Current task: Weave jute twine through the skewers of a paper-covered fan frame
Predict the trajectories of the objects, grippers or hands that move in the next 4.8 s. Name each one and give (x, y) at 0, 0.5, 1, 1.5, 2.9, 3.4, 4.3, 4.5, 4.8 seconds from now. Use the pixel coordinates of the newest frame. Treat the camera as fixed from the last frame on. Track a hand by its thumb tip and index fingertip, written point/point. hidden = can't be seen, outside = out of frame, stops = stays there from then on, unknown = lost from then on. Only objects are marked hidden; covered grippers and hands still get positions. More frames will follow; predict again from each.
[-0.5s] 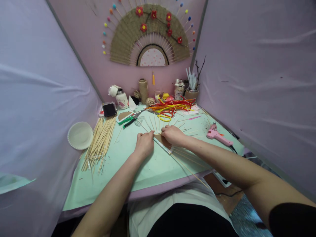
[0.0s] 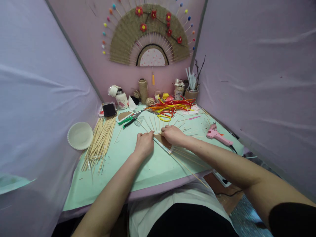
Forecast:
left hand: (150, 139)/(154, 134) (150, 139)/(154, 134) (150, 139)/(154, 134) (150, 139)/(154, 134) (150, 139)/(154, 134) (150, 139)/(154, 134) (146, 136)/(147, 130) stops

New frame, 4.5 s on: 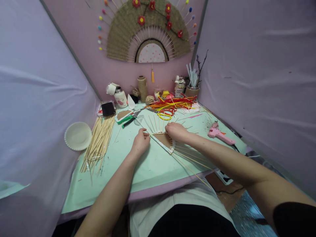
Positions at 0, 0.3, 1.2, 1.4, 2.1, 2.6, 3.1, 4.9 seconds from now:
cardboard fan frame with skewers: (164, 140) (164, 140) (163, 140) (164, 140) (161, 137) (157, 134) (137, 120) (157, 154)
pink hot glue gun: (219, 134) (219, 134) (219, 134) (219, 134) (219, 134) (219, 134) (219, 134) (225, 130)
left hand: (147, 137)/(147, 130) (148, 138)/(147, 130) (151, 138)/(147, 129) (152, 135)/(147, 129) (157, 137)/(159, 133) (152, 133)/(152, 130) (133, 122)/(131, 122) (160, 160)/(152, 152)
right hand: (167, 132)/(168, 132) (167, 132)/(167, 132) (169, 137)/(166, 137) (169, 136)/(166, 137) (166, 132)/(165, 135) (178, 129)/(178, 131) (197, 115)/(197, 117) (222, 134)/(222, 132)

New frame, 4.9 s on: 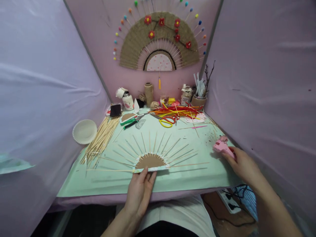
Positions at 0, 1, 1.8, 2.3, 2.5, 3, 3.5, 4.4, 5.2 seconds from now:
cardboard fan frame with skewers: (151, 161) (159, 161) stops
pink hot glue gun: (224, 147) (201, 156) (152, 162) (142, 163) (138, 164) (131, 167) (138, 164) (159, 150) (164, 154)
paper-covered cardboard semicircle: (128, 117) (128, 117) (128, 117) (128, 117) (128, 117) (128, 117) (128, 117) (129, 116) (114, 103)
left hand: (147, 167)/(143, 157) (149, 175)/(152, 170) (167, 197)/(171, 193) (144, 198)/(153, 192) (148, 200)/(157, 192) (148, 200)/(156, 193) (140, 200)/(149, 192) (130, 121)/(128, 115) (107, 100)/(116, 97)
right hand: (223, 151)/(225, 150) (203, 163)/(198, 160) (164, 164)/(169, 174) (155, 166)/(162, 175) (152, 167)/(161, 177) (150, 169)/(157, 179) (152, 166)/(160, 176) (167, 160)/(166, 168) (173, 162)/(176, 174)

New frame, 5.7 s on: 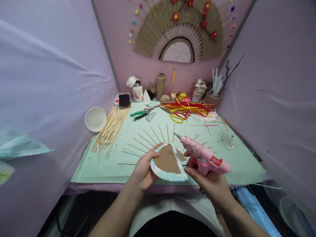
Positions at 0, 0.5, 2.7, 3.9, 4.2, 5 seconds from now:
pink hot glue gun: (205, 157) (231, 149) (171, 156) (175, 147) (176, 146) (181, 143)
paper-covered cardboard semicircle: (168, 163) (192, 147) (136, 188) stops
left hand: (161, 154)/(163, 144) (172, 158)/(157, 141) (153, 190)/(134, 162) unknown
right hand: (186, 165)/(187, 156) (202, 149)/(204, 151) (171, 162)/(173, 170) (174, 150)/(180, 160) (175, 149)/(182, 159) (179, 145)/(183, 155)

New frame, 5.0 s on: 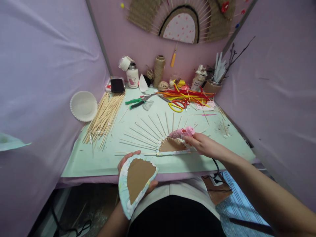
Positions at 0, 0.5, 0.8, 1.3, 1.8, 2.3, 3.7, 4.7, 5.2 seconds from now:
pink hot glue gun: (183, 133) (190, 133) (194, 135) (193, 133) (188, 133) (190, 131) (203, 138) (209, 144) (212, 148)
right hand: (182, 135)/(184, 145) (188, 135)/(187, 144) (192, 137)/(193, 147) (191, 134)/(188, 144) (187, 134)/(192, 146) (189, 133)/(192, 146) (203, 139)/(196, 148) (208, 146)/(215, 159) (211, 152)/(206, 159)

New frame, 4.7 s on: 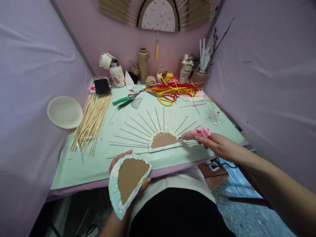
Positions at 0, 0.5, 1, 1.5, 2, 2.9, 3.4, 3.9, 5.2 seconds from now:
pink hot glue gun: (197, 134) (200, 138) (197, 139) (174, 143) (169, 143) (190, 140) (197, 139) (204, 137) (216, 134)
paper-covered cardboard semicircle: (129, 180) (130, 179) (129, 179) (129, 180) (129, 180) (129, 180) (130, 179) hidden (169, 138)
right hand: (196, 137)/(205, 149) (199, 142)/(196, 149) (196, 143)/(200, 153) (175, 148)/(172, 155) (169, 149)/(165, 153) (189, 146)/(188, 153) (197, 144)/(200, 155) (203, 143)/(205, 153) (219, 133)/(207, 143)

